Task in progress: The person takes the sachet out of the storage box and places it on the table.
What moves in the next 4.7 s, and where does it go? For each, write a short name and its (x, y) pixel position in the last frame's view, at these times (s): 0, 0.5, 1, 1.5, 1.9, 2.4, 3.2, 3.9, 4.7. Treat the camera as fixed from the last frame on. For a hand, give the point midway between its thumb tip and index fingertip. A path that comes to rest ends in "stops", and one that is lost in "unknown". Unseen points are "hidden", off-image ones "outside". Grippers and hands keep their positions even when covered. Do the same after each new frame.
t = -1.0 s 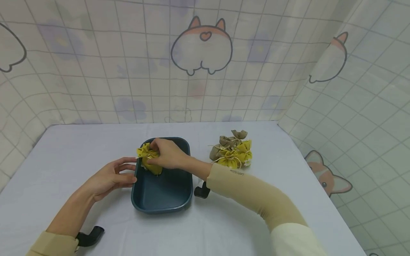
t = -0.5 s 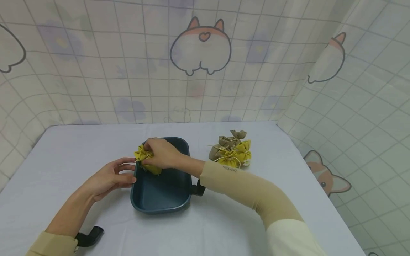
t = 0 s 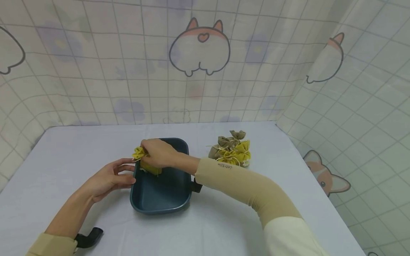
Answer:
yellow drawstring sachet with white flower: (149, 164) (149, 164) (151, 161) (154, 159) (158, 158) (168, 160) (196, 163) (227, 170) (247, 172)
right hand: (145, 154) (144, 154) (148, 151) (153, 149) (157, 148) (167, 149) (197, 154) (230, 161) (248, 161)

